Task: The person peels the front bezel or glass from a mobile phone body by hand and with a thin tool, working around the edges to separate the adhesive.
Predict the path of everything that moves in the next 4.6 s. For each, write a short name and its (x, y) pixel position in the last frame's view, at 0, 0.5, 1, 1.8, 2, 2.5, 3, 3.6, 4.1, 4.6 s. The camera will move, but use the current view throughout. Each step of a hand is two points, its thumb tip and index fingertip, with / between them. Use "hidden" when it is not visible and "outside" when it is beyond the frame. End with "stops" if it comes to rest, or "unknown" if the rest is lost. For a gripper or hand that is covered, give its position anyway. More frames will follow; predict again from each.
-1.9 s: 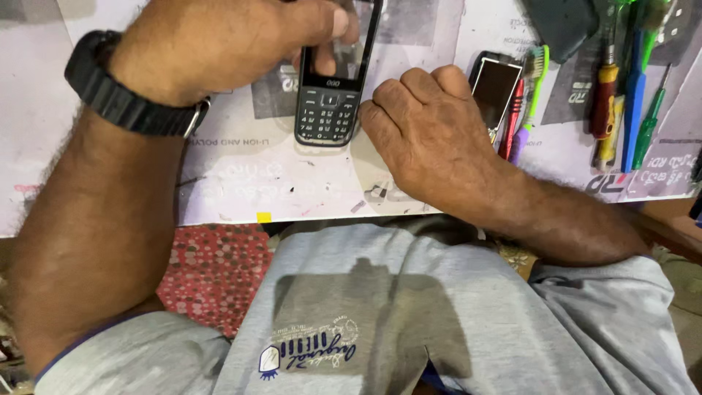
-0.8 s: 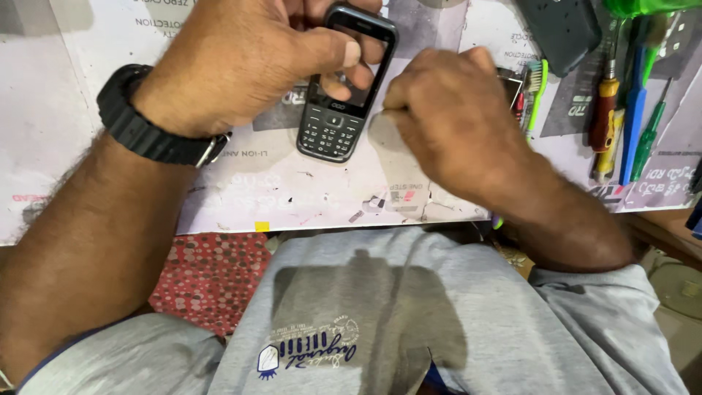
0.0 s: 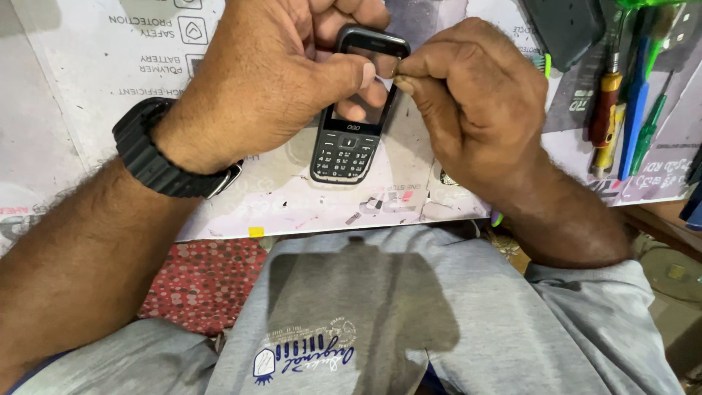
black phone front housing with keypad: (359, 106) (358, 110) (360, 109) (356, 110) (353, 112) (349, 114) (349, 110) (349, 116) (348, 112) (344, 108)
left hand: (367, 64)/(377, 18) (368, 62)/(380, 23) (367, 62)/(386, 28) (373, 70)/(394, 46) (373, 74)/(391, 45) (377, 79)/(391, 57) (378, 76)/(393, 50) (380, 73)/(387, 52) (378, 75)/(383, 54) (380, 76)/(382, 57)
right hand: (403, 71)/(418, 73) (418, 66)/(425, 62) (407, 77)/(426, 45) (405, 74)/(421, 58) (403, 78)/(420, 59) (403, 81)/(416, 58) (404, 73)/(423, 58) (410, 82)/(419, 56) (399, 79)/(417, 54) (400, 82)/(412, 61)

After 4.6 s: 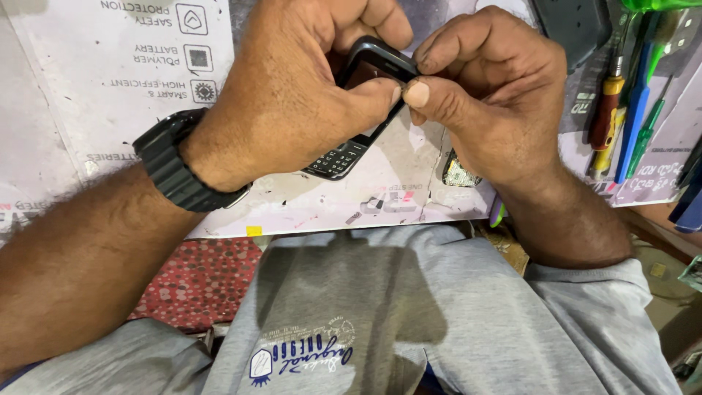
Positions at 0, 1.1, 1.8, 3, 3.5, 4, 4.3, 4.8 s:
black phone front housing with keypad: (358, 112) (357, 115) (360, 117) (358, 123) (367, 119) (363, 126) stops
left hand: (396, 80)/(401, 60) (393, 83)/(388, 64) (397, 81)/(399, 64) (390, 77)/(392, 54) (389, 63)/(388, 86) (386, 73)/(385, 61) (383, 67)/(389, 46) (379, 76)/(390, 60)
right hand: (416, 86)/(430, 64) (419, 87)/(428, 62) (418, 85)/(428, 62) (420, 87)/(431, 68) (375, 152)/(435, 72) (389, 111)/(439, 74) (403, 111)/(426, 80) (417, 91)/(443, 75)

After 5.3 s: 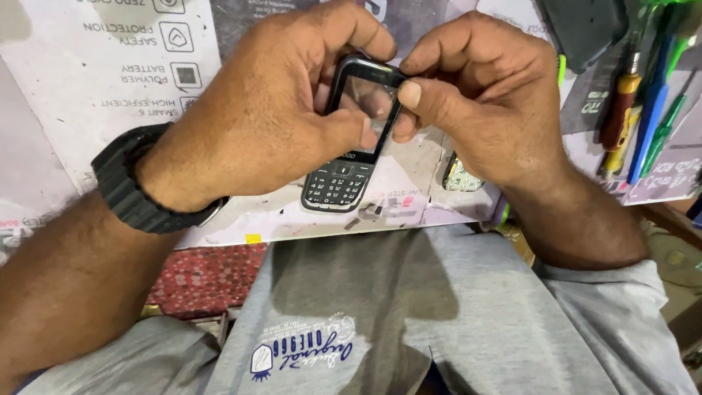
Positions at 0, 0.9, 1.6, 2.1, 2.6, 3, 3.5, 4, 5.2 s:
left hand: (370, 120)/(389, 77) (380, 116)/(393, 81) (373, 111)/(389, 86) (378, 109)/(389, 78) (379, 100)/(388, 72) (384, 99)/(393, 63) (383, 91)/(389, 61) (370, 101)/(380, 74) (369, 91)/(376, 73)
right hand: (410, 84)/(413, 68) (387, 99)/(405, 72) (388, 104)/(404, 70) (394, 91)/(404, 65) (406, 78)/(414, 70) (408, 72)/(414, 66) (411, 77)/(410, 62) (395, 95)/(397, 77) (401, 102)/(406, 73)

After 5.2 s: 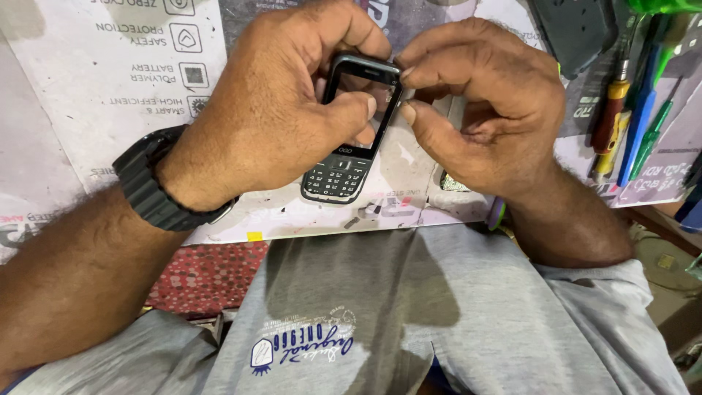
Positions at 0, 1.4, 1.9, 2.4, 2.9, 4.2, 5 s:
left hand: (374, 92)/(381, 74) (385, 86)/(392, 50) (376, 99)/(386, 57) (370, 100)/(380, 63) (373, 100)/(382, 65) (370, 95)/(386, 55) (370, 95)/(386, 49)
right hand: (404, 103)/(410, 75) (388, 96)/(402, 82) (391, 94)/(404, 82) (391, 103)/(408, 93) (390, 89)/(408, 88) (384, 93)/(396, 88) (405, 95)/(416, 80)

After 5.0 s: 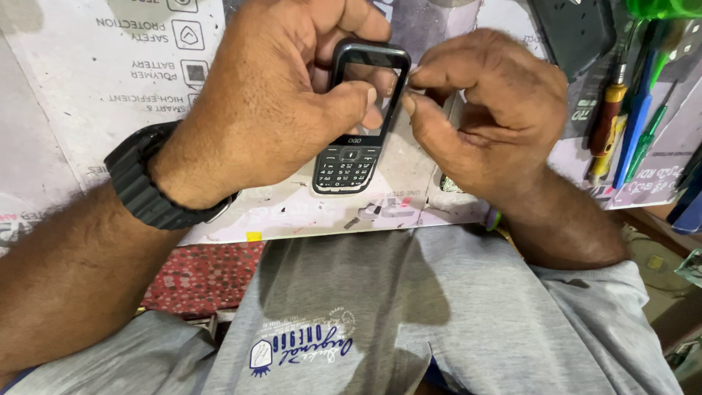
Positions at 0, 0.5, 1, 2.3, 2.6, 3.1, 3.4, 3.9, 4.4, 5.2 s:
left hand: (374, 90)/(391, 44) (373, 89)/(389, 50) (363, 87)/(380, 58) (364, 88)/(380, 58) (367, 84)/(385, 54) (381, 80)/(399, 44) (366, 87)/(383, 57) (372, 87)/(392, 53) (382, 86)/(399, 40) (380, 80)/(397, 33)
right hand: (408, 92)/(419, 77) (401, 97)/(424, 70) (408, 101)/(431, 53) (407, 101)/(418, 74) (403, 106)/(419, 79) (401, 111)/(418, 82) (392, 110)/(416, 88) (391, 109)/(415, 91) (396, 99)/(408, 82) (399, 78)/(412, 73)

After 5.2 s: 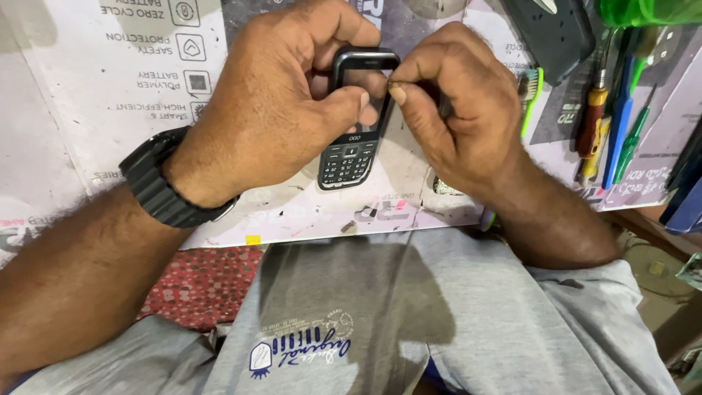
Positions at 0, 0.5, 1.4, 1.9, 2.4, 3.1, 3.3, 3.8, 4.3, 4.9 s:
black phone front housing with keypad: (358, 120) (358, 115) (356, 113) (359, 117) (362, 123) (359, 126) (356, 124) (358, 133) (365, 136) (363, 138)
left hand: (373, 87)/(388, 44) (366, 95)/(375, 48) (366, 90)/(381, 48) (376, 91)/(386, 52) (373, 104)/(385, 57) (379, 101)/(383, 66) (371, 95)/(375, 68) (377, 91)/(375, 76) (394, 97)/(402, 76) (390, 109)/(409, 77)
right hand: (392, 86)/(403, 81) (394, 80)/(409, 78) (397, 79)/(411, 75) (399, 80)/(428, 70) (408, 86)/(424, 60) (407, 88)/(419, 64) (402, 85)/(415, 62) (394, 85)/(404, 72) (414, 92)/(411, 68) (417, 100)/(412, 74)

